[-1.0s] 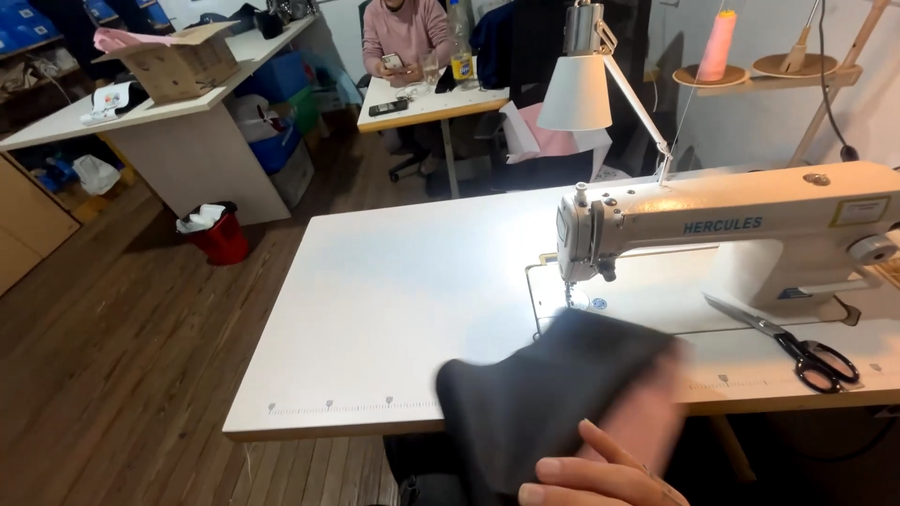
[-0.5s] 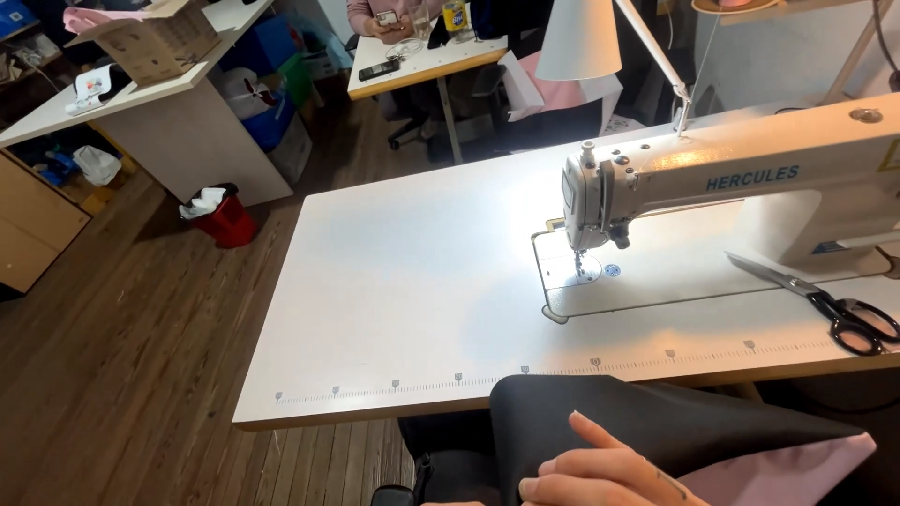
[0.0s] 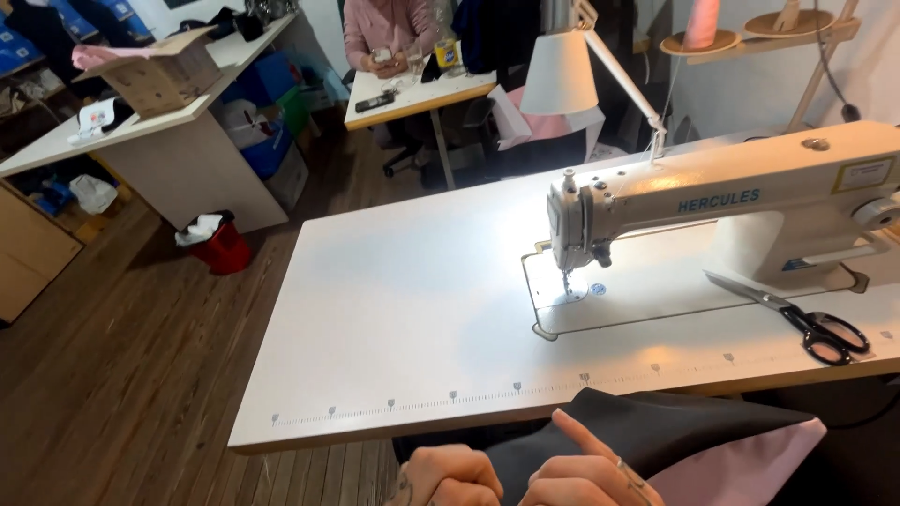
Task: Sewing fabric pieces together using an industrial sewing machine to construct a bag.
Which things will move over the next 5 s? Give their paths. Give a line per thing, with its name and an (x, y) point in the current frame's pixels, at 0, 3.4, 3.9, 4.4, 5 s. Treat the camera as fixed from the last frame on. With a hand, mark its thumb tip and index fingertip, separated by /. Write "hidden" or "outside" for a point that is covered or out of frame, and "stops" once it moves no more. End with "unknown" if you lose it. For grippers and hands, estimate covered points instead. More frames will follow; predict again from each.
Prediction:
black and pink fabric piece: (668, 447) hidden hidden (372, 348) (472, 384)
right hand: (544, 483)/(537, 493) (581, 338)/(589, 313) (556, 383)/(566, 327) (428, 263)/(435, 243) (557, 332)/(549, 335)

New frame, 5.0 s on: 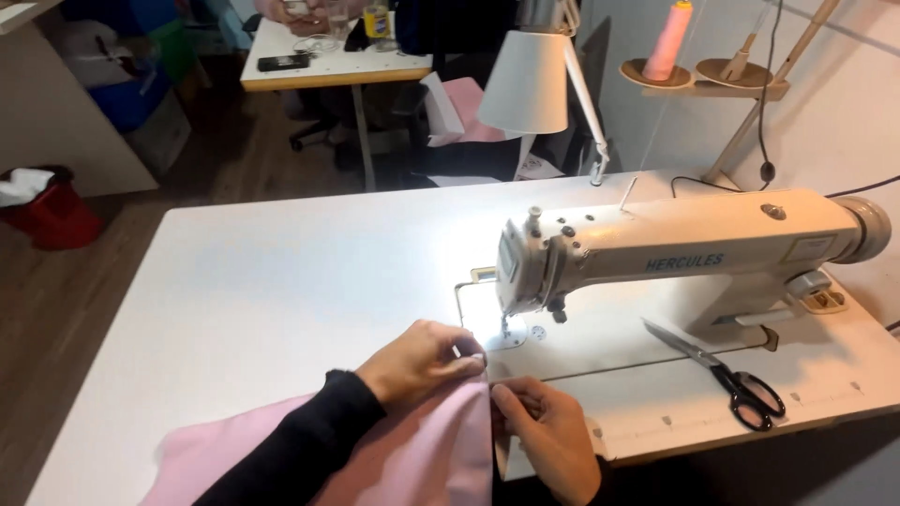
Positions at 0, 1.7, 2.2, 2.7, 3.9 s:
black and pink fabric piece: (394, 457) (468, 390) (347, 378) (388, 382) (514, 405)
left hand: (481, 362)/(480, 364) (463, 369)/(457, 364) (470, 357)/(481, 354) (479, 363)/(493, 346) (466, 412)/(483, 380)

